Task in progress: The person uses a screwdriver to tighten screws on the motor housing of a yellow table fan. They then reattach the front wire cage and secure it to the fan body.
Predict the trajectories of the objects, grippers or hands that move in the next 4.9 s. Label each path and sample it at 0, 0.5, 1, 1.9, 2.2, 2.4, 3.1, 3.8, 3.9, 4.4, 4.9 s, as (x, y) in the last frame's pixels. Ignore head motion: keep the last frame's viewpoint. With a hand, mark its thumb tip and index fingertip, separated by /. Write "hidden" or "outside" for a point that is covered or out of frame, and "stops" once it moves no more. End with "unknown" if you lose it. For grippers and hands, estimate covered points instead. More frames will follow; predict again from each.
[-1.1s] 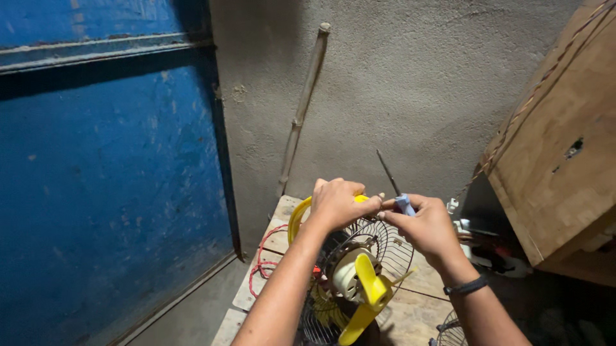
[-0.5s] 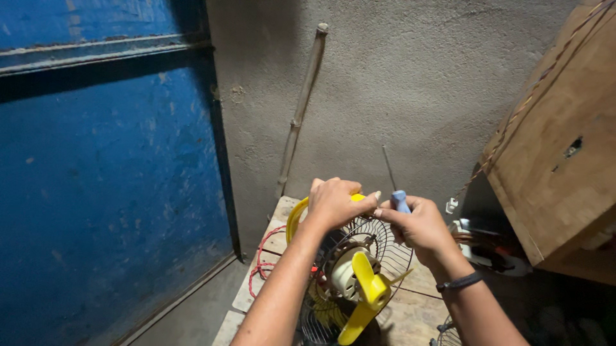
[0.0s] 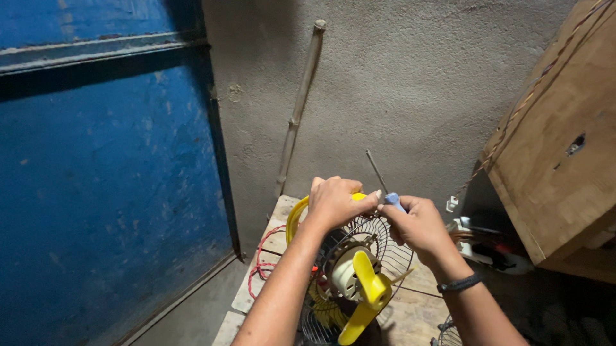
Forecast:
yellow table fan: (346, 276) (341, 273) (315, 269) (318, 275) (319, 273) (317, 271) (332, 271) (337, 273) (338, 275) (345, 278) (352, 275)
blue-handled screwdriver: (389, 194) (444, 221) (399, 243) (396, 247) (390, 283) (385, 302) (396, 310) (396, 310) (396, 310) (396, 310) hidden
small yellow plastic clip: hidden hidden (337, 188) (337, 188) (337, 188) (337, 188) hidden hidden hidden hidden (398, 219)
left hand: (379, 198)/(359, 194) (364, 188)/(343, 196) (331, 175)/(318, 189) (335, 177)/(322, 190) (337, 178)/(323, 189) (337, 179)/(322, 190) (362, 193)/(343, 197) (364, 198)/(341, 203) (367, 199)/(345, 203) (387, 208)/(362, 208) (405, 208)/(378, 214)
right hand: (380, 207)/(381, 217) (428, 231)/(427, 234) (391, 251)/(395, 251) (391, 257)/(397, 255) (386, 288)/(391, 283) (382, 306)/(386, 299) (368, 208)/(369, 204) (365, 217)/(368, 211) (368, 219)/(370, 215) (389, 225)/(382, 224) (405, 230)/(398, 227)

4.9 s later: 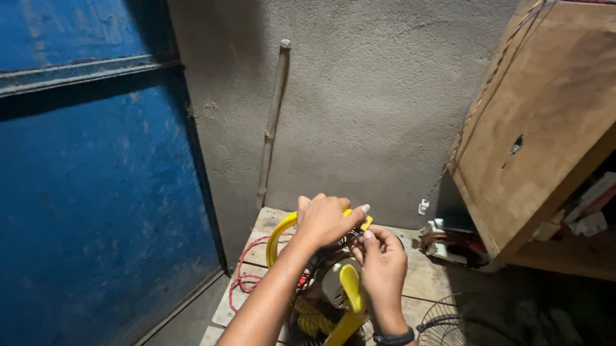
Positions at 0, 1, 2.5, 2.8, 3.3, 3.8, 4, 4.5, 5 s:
yellow table fan: (335, 284) (363, 305) (334, 323) (344, 321) stops
small yellow plastic clip: (367, 223) (419, 266) (372, 270) (373, 257) (379, 260) (372, 238) (367, 239) (338, 226) (320, 240)
left hand: (366, 211)/(344, 218) (413, 249)/(390, 246) (372, 275)/(356, 270) (300, 263)/(302, 264) (364, 290)/(342, 258) (372, 237)/(370, 228) (367, 237)/(368, 226) (340, 225)/(344, 218) (316, 231)/(319, 227)
right hand: (369, 232)/(364, 230) (435, 270)/(428, 264) (383, 273)/(370, 271) (383, 259)/(371, 260) (389, 259)/(373, 261) (382, 237)/(374, 236) (377, 233)/(371, 235) (385, 213)/(379, 221) (352, 243)/(351, 243)

